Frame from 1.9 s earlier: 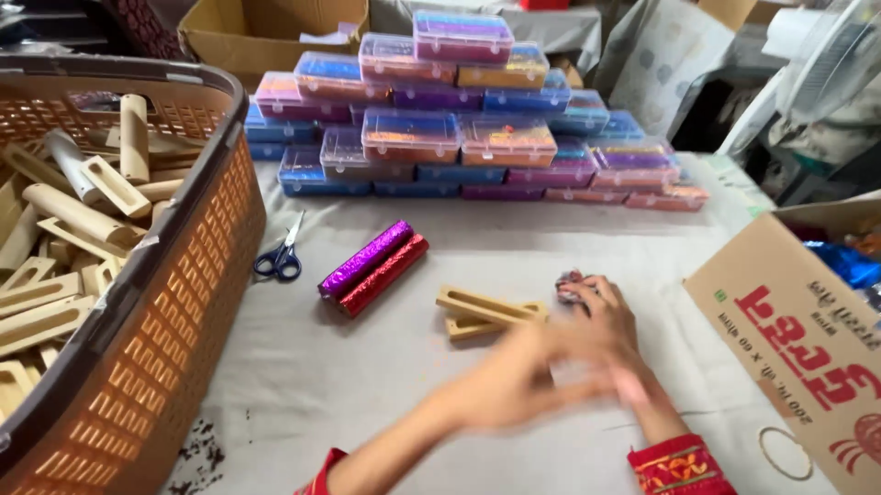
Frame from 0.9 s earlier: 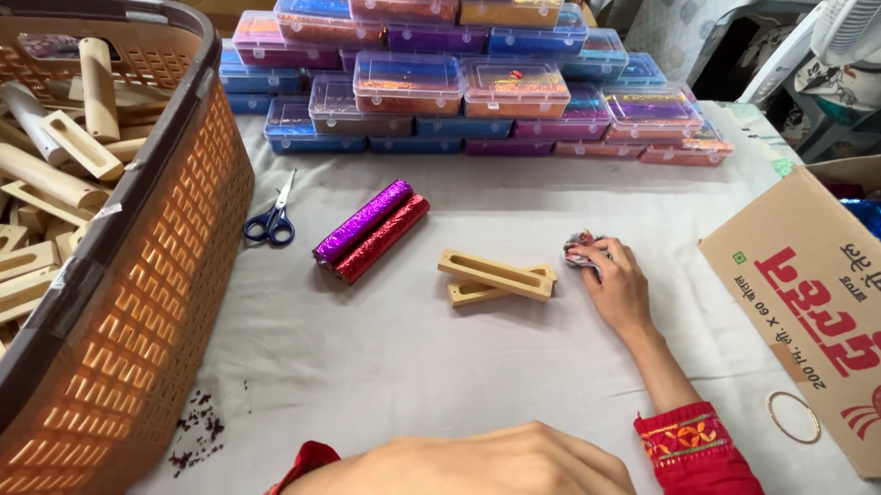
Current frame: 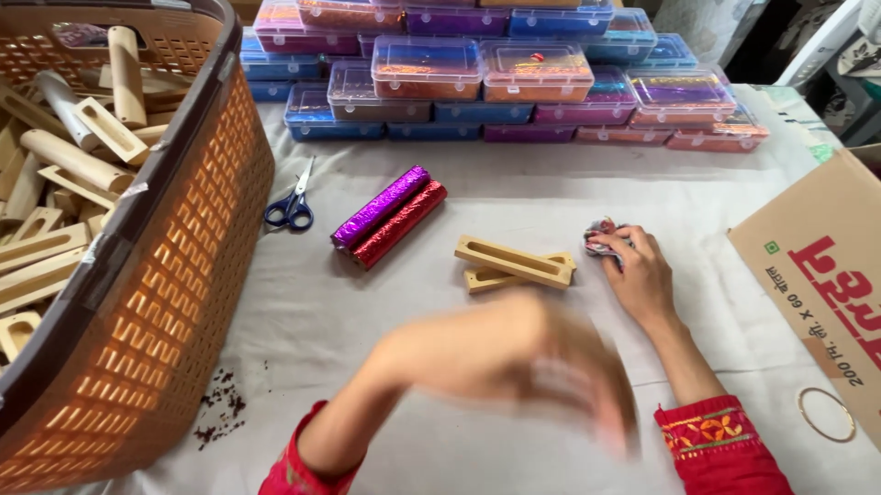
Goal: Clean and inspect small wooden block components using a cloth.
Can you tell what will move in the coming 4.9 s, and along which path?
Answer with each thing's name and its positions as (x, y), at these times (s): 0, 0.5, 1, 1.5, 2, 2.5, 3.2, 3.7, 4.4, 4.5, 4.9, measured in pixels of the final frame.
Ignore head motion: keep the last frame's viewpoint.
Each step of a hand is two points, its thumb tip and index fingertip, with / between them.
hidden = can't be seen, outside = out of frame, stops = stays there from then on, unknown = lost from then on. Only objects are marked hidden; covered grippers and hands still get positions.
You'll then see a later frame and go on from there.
small patterned cloth: (602, 238) (603, 236) (525, 271) (517, 273) (540, 263) (561, 255) (516, 280) (501, 273) (546, 259) (542, 261) (569, 258)
slotted wooden block: (516, 275) (527, 270) (528, 278) (528, 280) (524, 282) (529, 279) (539, 272) (540, 272) (519, 284) (521, 279) (532, 280)
slotted wooden block: (513, 261) (516, 248) (541, 231) stops
left hand: (569, 400)/(594, 400) (493, 287)/(495, 254) (493, 313)/(487, 261) (491, 309)/(480, 266) (493, 311)/(482, 266) (494, 310)/(483, 268) (492, 306)/(480, 273) (488, 309)/(472, 273) (492, 311)/(472, 272) (490, 305)/(471, 267) (490, 307)/(477, 285)
right hand: (606, 258)/(599, 240) (614, 256)/(602, 237) (546, 285)/(521, 272) (542, 295)/(520, 276) (560, 291)/(535, 275) (563, 284)/(550, 270) (529, 299)/(513, 280) (512, 306)/(488, 284) (535, 294)/(527, 262) (523, 300)/(508, 268) (564, 282)/(551, 253)

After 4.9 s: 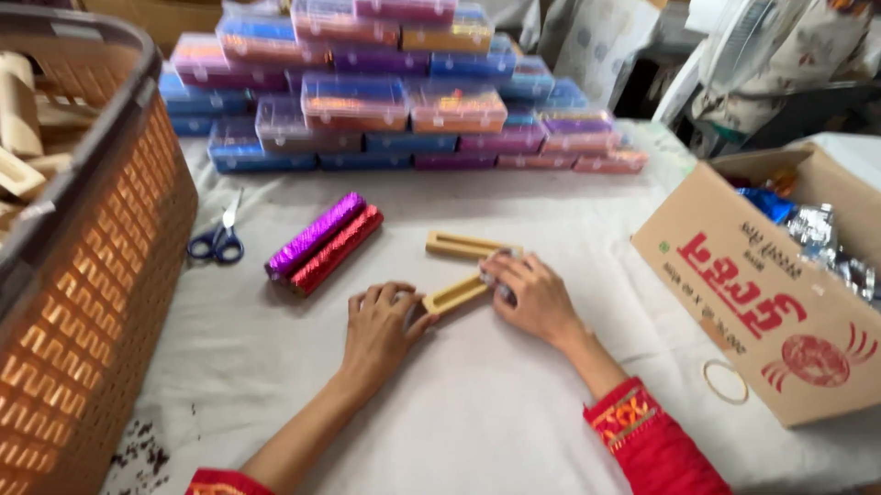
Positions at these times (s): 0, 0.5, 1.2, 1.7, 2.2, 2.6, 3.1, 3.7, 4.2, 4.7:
small patterned cloth: (500, 267) (474, 272) (500, 264) (500, 257) (473, 278) (487, 268) (482, 272) (444, 283) (447, 283) (458, 278)
left hand: (431, 320)/(417, 301) (428, 316)/(413, 295) (430, 314)/(415, 294) (436, 315)/(417, 293) (427, 312)/(416, 288) (429, 311)/(414, 289) (434, 311)/(415, 284) (429, 317)/(413, 281) (430, 312)/(416, 276) (434, 311)/(421, 290)
right hand: (497, 290)/(483, 263) (485, 303)/(465, 280) (508, 297)/(489, 275) (505, 285)/(481, 267) (467, 305)/(459, 285) (482, 292)/(471, 272) (481, 296)/(466, 282) (463, 314)/(430, 288) (464, 317)/(438, 299) (463, 310)/(446, 291)

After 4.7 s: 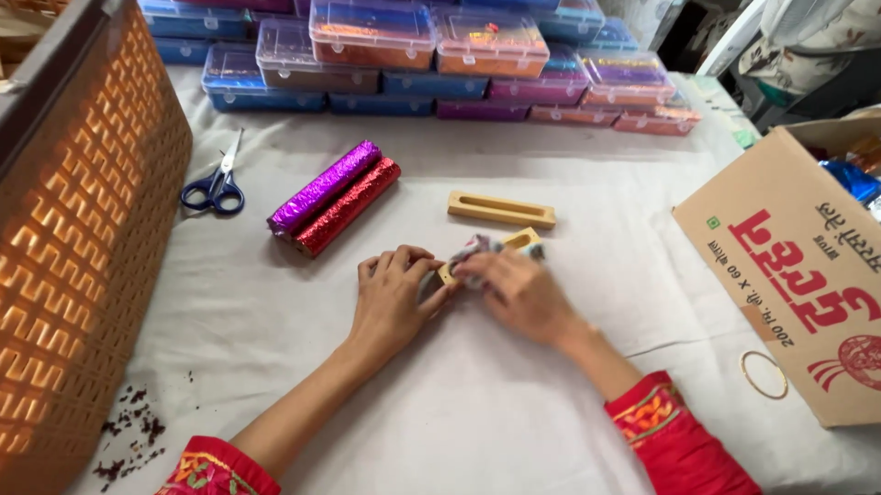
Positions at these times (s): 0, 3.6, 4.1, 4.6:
small patterned cloth: (478, 256) (524, 214) (502, 230) (505, 225)
right hand: (481, 290)/(464, 269) (527, 243)/(512, 222) (504, 265)/(486, 241) (506, 255)/(487, 232)

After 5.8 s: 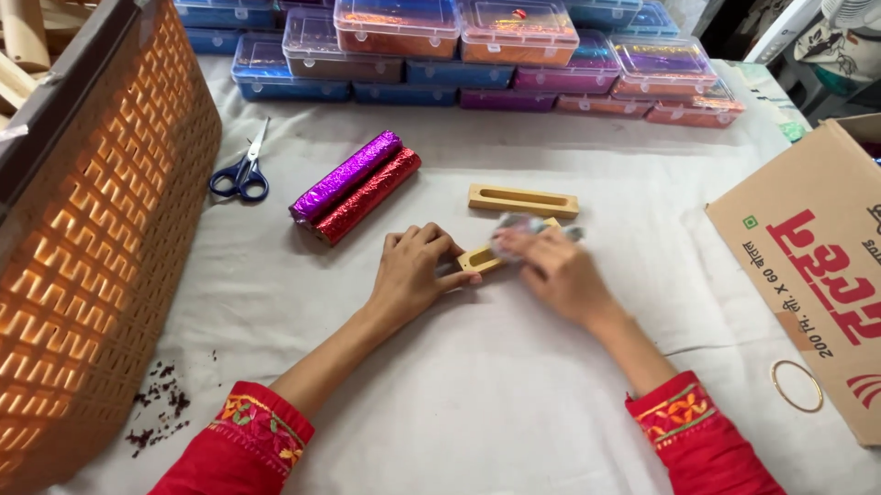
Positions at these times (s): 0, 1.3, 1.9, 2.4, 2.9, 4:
small patterned cloth: (518, 234) (503, 246) (501, 246) (491, 259) (491, 260) (506, 253)
slotted wooden block: (501, 250) (521, 246) (523, 242) (522, 249) stops
left hand: (479, 283)/(458, 260) (483, 284)/(466, 254) (476, 278)/(463, 257) (467, 274)/(469, 256) (467, 276)/(472, 246) (474, 273)/(467, 263)
right hand: (525, 268)/(503, 242) (507, 285)/(483, 257) (503, 285)/(478, 257) (494, 297)/(475, 275) (493, 298)/(471, 276) (511, 284)/(489, 256)

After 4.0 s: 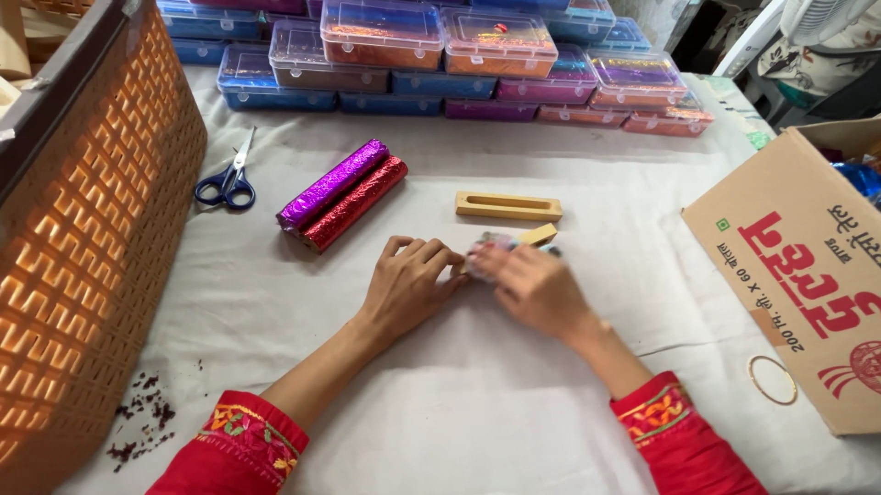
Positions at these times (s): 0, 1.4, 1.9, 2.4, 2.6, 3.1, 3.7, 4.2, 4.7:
small patterned cloth: (491, 253) (553, 224) (538, 223) (538, 217) (478, 243) (482, 248) (492, 244) (490, 242) (498, 238)
left hand: (461, 274)/(454, 264) (465, 283)/(461, 245) (466, 279)/(457, 249) (464, 280)/(452, 254) (455, 287)/(447, 250) (456, 284)/(446, 255) (458, 285)/(449, 252) (467, 281)/(449, 257) (468, 282)/(448, 260)
right hand: (498, 284)/(475, 257) (563, 234)/(563, 207) (531, 252)/(523, 226) (555, 252)/(532, 234) (482, 296)/(458, 271) (483, 293)/(463, 273) (499, 286)/(482, 266) (496, 285)/(479, 265) (504, 277)/(483, 258)

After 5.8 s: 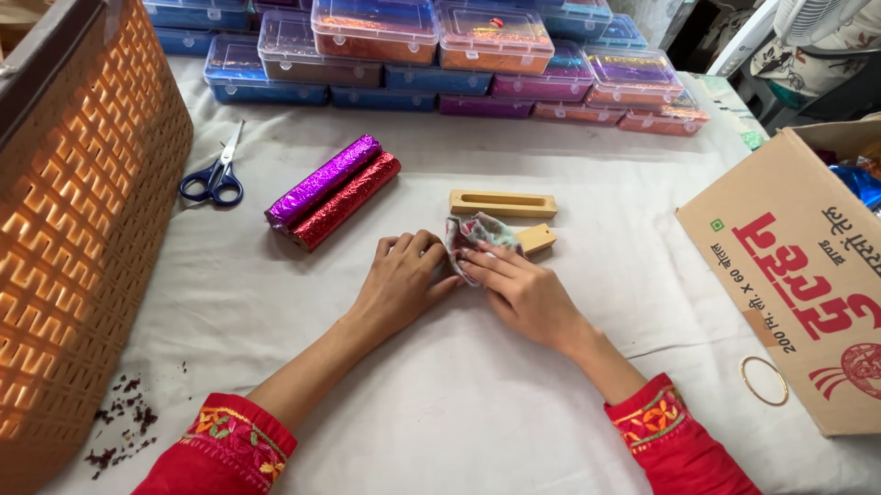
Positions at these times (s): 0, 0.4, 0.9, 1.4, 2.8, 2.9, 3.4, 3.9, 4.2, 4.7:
small patterned cloth: (479, 242) (512, 228) (529, 223) (525, 227) (535, 226) (536, 219) (532, 224) (533, 219) (518, 224) (529, 220)
slotted wooden block: (511, 246) (492, 256) stops
left hand: (460, 281)/(442, 256) (460, 279)/(442, 257) (462, 284)/(444, 259) (454, 275)/(448, 247) (454, 276)/(450, 250) (452, 274)/(448, 248) (456, 280)/(458, 231) (454, 274)/(452, 253) (450, 271)/(448, 261) (450, 272)/(449, 260)
right hand: (494, 281)/(469, 263) (519, 264)/(501, 249) (531, 249)/(521, 236) (527, 257)/(520, 250) (533, 256)/(525, 239) (537, 252)/(531, 235) (531, 253)/(520, 233) (540, 251)/(527, 231) (526, 257)/(509, 240) (529, 254)/(515, 236)

